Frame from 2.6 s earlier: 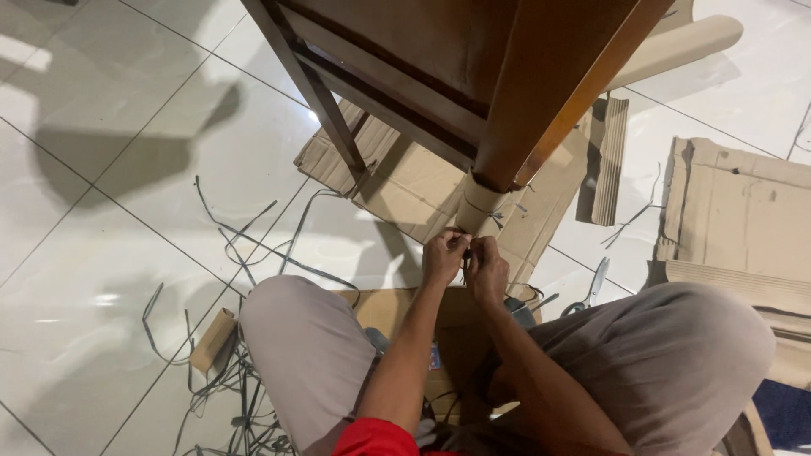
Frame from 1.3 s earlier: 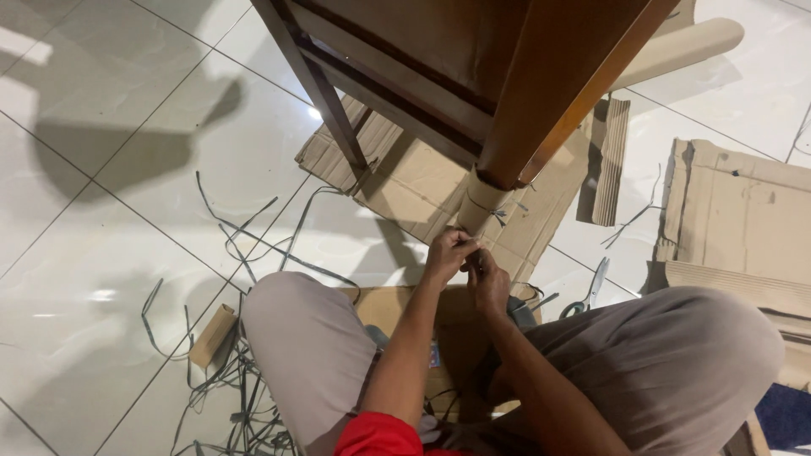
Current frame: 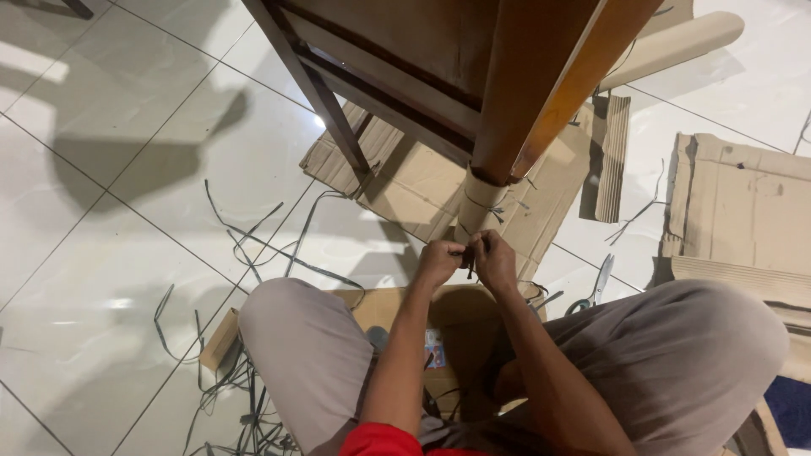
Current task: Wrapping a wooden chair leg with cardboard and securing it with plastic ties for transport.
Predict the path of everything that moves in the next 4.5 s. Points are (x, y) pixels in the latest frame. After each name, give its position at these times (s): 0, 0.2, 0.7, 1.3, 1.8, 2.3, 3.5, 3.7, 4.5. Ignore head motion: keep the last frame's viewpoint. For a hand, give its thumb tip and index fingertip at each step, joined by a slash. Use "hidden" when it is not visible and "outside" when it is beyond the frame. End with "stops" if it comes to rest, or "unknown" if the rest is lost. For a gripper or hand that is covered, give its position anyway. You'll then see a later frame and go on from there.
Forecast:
black plastic tie: (470, 257) (471, 255) (463, 237) (470, 239) (463, 224) (468, 235) (472, 229) stops
left hand: (465, 259)/(468, 250) (462, 257)/(464, 250) (465, 236)/(462, 239) (462, 227)/(462, 236) (465, 238)/(467, 230) (462, 242)/(460, 247) (431, 213)/(437, 227) (431, 209)/(437, 220) (463, 227)/(460, 237)
right hand: (474, 239)/(474, 242) (478, 236)/(474, 240) (471, 248)/(471, 242) (478, 239)/(479, 247) (473, 238)/(473, 242) (479, 239)/(477, 241) (517, 215)/(513, 222) (519, 212)/(517, 221) (509, 214)/(510, 230)

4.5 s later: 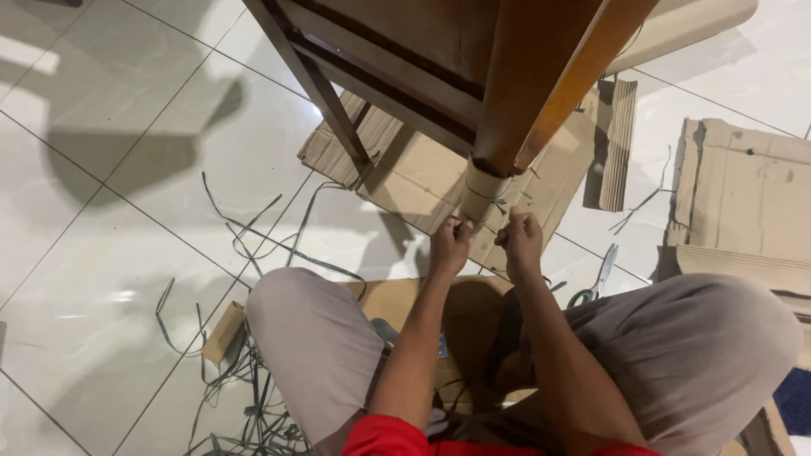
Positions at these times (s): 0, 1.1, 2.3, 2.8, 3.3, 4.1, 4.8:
black plastic tie: (482, 225) (477, 238) (465, 232) (471, 228) (465, 221) (465, 223) (472, 228)
left hand: (467, 223)/(465, 233) (480, 245)/(479, 240) (462, 232)/(465, 231) (470, 228)/(470, 231) (469, 226)/(470, 231) (465, 230)/(467, 227) (463, 230)/(466, 228)
right hand: (515, 209)/(515, 225) (483, 228)/(485, 235) (479, 239)/(475, 236) (478, 234)/(483, 229) (480, 235)/(475, 231) (473, 237)/(471, 230) (479, 236)/(483, 234)

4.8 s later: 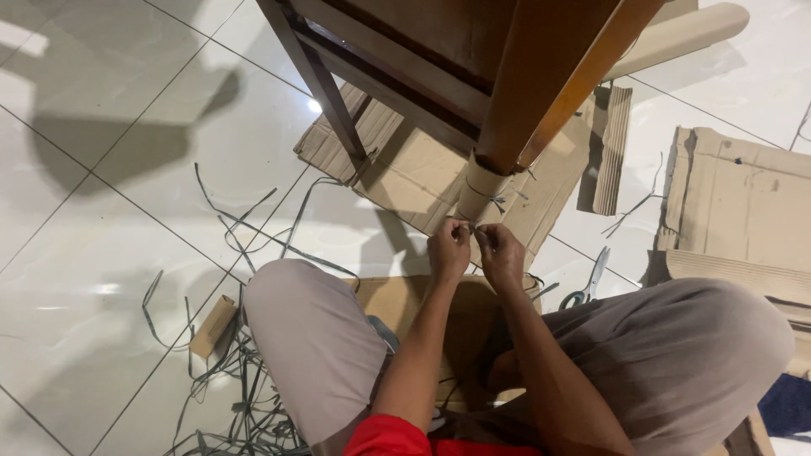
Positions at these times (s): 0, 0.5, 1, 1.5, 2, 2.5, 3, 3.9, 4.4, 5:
black plastic tie: (471, 225) (475, 225) (491, 225) (499, 226) stops
thin dark plastic tie: (533, 277) (526, 277) (520, 277) (515, 276) (495, 266) (470, 250) (498, 234) (475, 229) (467, 224) (467, 246)
left hand: (461, 228)/(464, 226) (458, 225)/(462, 221) (463, 222)/(464, 220) (453, 240)/(448, 235) (471, 260)/(467, 260) (455, 247)/(455, 248) (455, 217)/(452, 217) (458, 191)/(470, 203) (439, 215)/(442, 217) (464, 246)/(462, 246)
right hand: (477, 234)/(481, 232) (490, 235)/(492, 242) (530, 233)/(524, 242) (476, 292)/(478, 293) (481, 277)/(481, 281) (486, 254)/(485, 262) (551, 256)/(544, 255) (487, 221)/(486, 225) (488, 216)/(489, 227) (477, 250)/(476, 254)

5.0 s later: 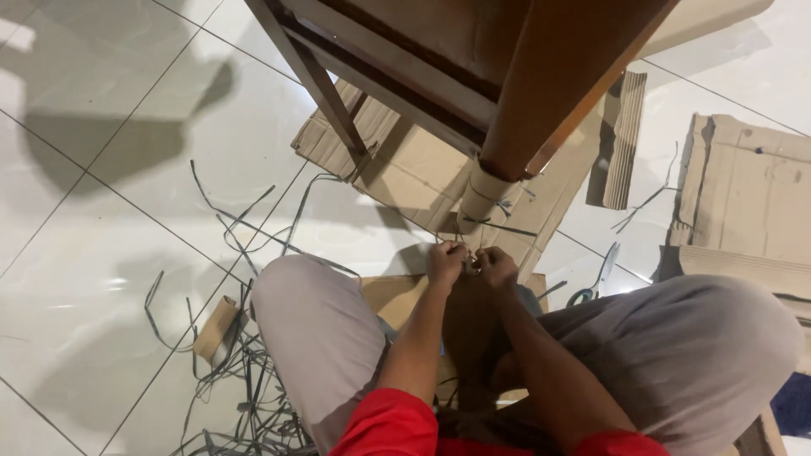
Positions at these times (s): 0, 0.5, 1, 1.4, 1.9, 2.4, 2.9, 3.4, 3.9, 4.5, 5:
left hand: (466, 247)/(464, 247) (481, 249)/(477, 248) (471, 258)/(475, 257) (466, 257)/(464, 250) (461, 266)/(463, 259) (455, 254)/(458, 250) (466, 244)/(467, 243) (470, 246)/(475, 246) (464, 254)/(464, 253) (454, 249)/(455, 249) (460, 242)/(466, 240)
right hand: (479, 252)/(479, 255) (477, 267)/(475, 265) (479, 251)/(481, 251) (484, 247)/(484, 248) (478, 252)/(476, 247) (473, 256)/(469, 250) (472, 254)/(473, 254) (473, 252)/(472, 255) (476, 262)/(482, 253) (502, 243)/(501, 246) (504, 233)/(503, 231)

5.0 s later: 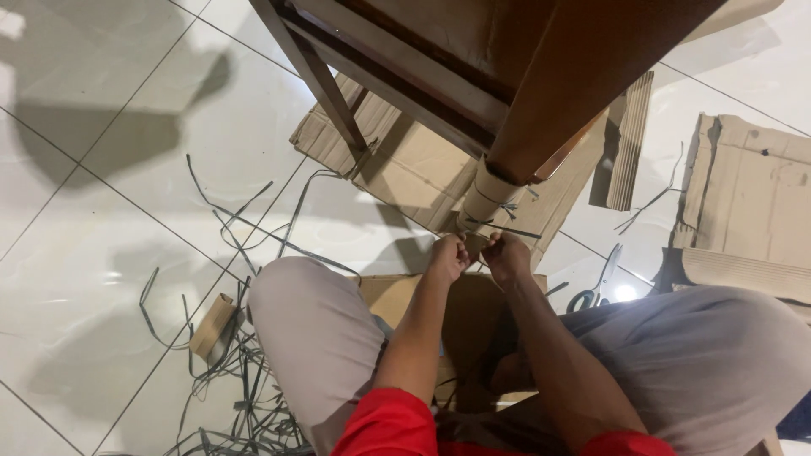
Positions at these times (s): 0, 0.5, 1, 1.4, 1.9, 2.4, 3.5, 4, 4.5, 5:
thin dark plastic tie: (474, 236) (472, 237) (476, 244) (475, 250) (465, 250) (465, 252) (465, 243) stops
left hand: (459, 240)/(465, 238) (453, 229)/(453, 229) (470, 247)/(482, 247) (470, 258)/(479, 252) (471, 264)/(475, 266) (468, 273)/(471, 268) (461, 239)/(457, 243) (467, 243)/(463, 246) (463, 241)/(468, 250) (463, 242)/(468, 250)
right hand: (503, 232)/(502, 231) (510, 230)/(509, 233) (492, 243)/(494, 254) (480, 254)/(482, 262) (474, 252)/(476, 251) (475, 253)/(471, 248) (472, 250)/(474, 249) (474, 257)/(472, 252) (476, 254)/(475, 248) (479, 253)/(479, 250)

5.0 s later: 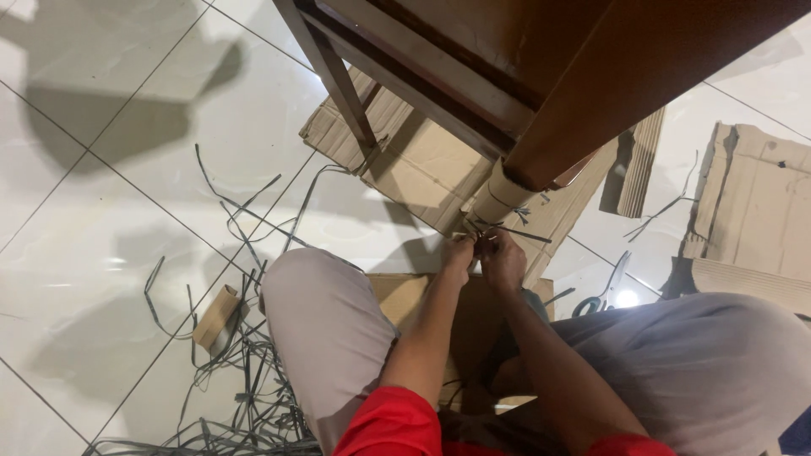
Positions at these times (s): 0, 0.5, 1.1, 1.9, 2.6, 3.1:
left hand: (471, 232)/(476, 240) (468, 231)/(472, 236) (477, 237)/(475, 235) (459, 224)/(463, 229) (458, 226)/(463, 231) (451, 202)/(449, 205)
right hand: (487, 242)/(487, 238) (480, 243)/(481, 242) (482, 241)/(482, 241) (484, 250)/(486, 253) (483, 261)/(483, 266) (487, 256)/(488, 265)

